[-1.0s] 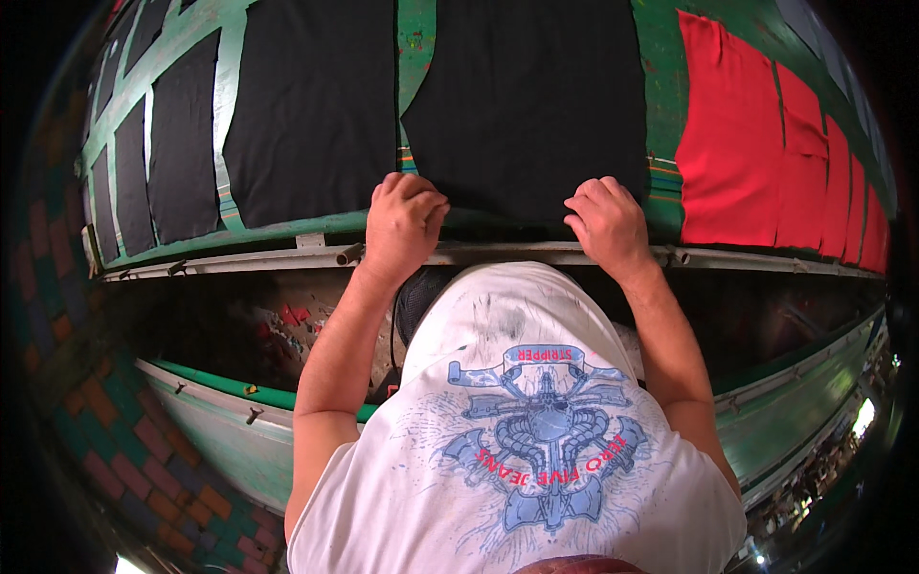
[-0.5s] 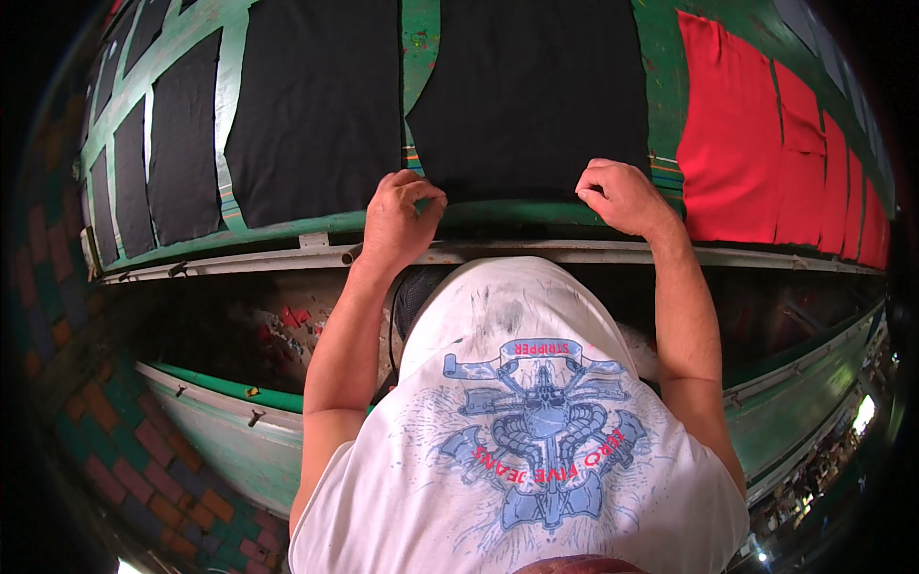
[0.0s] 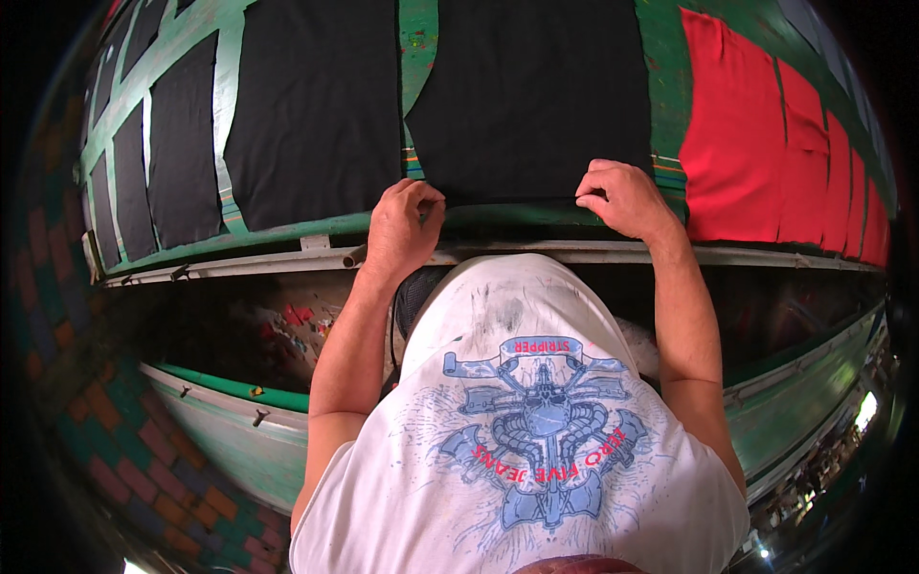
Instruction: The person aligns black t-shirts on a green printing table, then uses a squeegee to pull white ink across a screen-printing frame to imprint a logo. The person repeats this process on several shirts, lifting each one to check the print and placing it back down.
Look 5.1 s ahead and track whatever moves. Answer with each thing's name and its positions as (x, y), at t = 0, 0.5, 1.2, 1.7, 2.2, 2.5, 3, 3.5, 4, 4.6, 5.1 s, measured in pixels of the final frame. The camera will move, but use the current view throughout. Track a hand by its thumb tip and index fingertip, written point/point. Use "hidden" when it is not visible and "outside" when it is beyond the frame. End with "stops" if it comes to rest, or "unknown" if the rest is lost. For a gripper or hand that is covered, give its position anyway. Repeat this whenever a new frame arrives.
black fabric panel: (531, 89) (530, 92) (534, 94) (534, 93) (539, 90) (543, 90) (543, 77) (550, 34) outside (538, 50) (538, 77)
left hand: (437, 208)/(438, 203) (453, 206)/(442, 192) (447, 217)/(439, 204) (440, 217)/(440, 208) (431, 222)/(436, 213) (425, 213)/(415, 193) (447, 197)/(437, 189) (417, 51)/(405, 69) outside (442, 156)/(421, 140) (437, 179)/(417, 160)
right hand: (583, 202)/(586, 197) (573, 175)/(586, 181) (570, 171)/(584, 178) (611, 205)/(609, 196) (631, 212)/(626, 210) (649, 203)/(653, 203) (623, 191)/(628, 198) (656, 89)/(677, 115) (753, 9)/(733, 6) (629, 158)/(623, 137) (632, 179)/(627, 169)

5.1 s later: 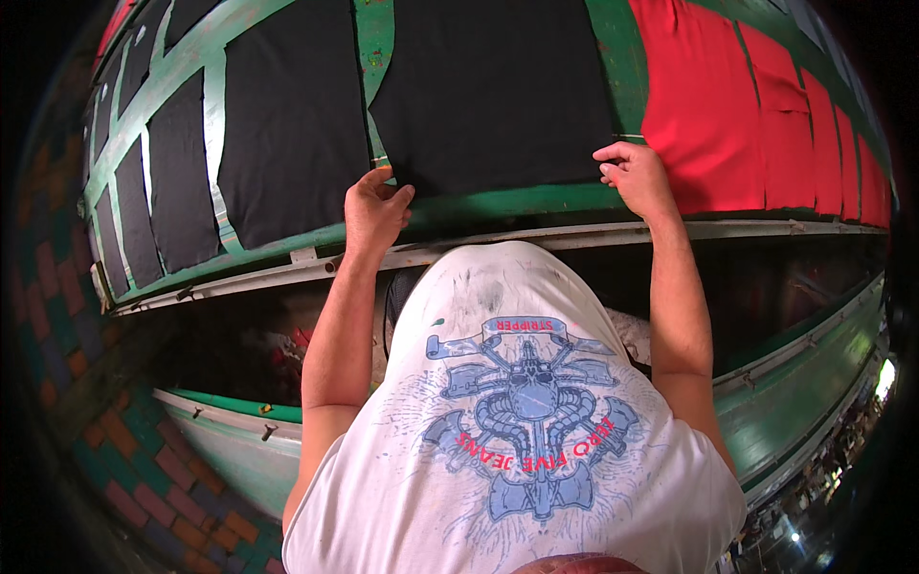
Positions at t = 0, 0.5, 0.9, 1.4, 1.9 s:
black fabric panel: (494, 77) (496, 82) (497, 77) (496, 63) (490, 56)
left hand: (410, 187)/(392, 171) (407, 196)/(387, 174) (407, 201)/(379, 165) (540, 173)/(530, 117) (547, 185)/(528, 119)
right hand: (602, 163)/(596, 155) (600, 173)/(597, 167) (600, 176)/(600, 170) (611, 178)/(620, 181) (537, 223)/(529, 210)

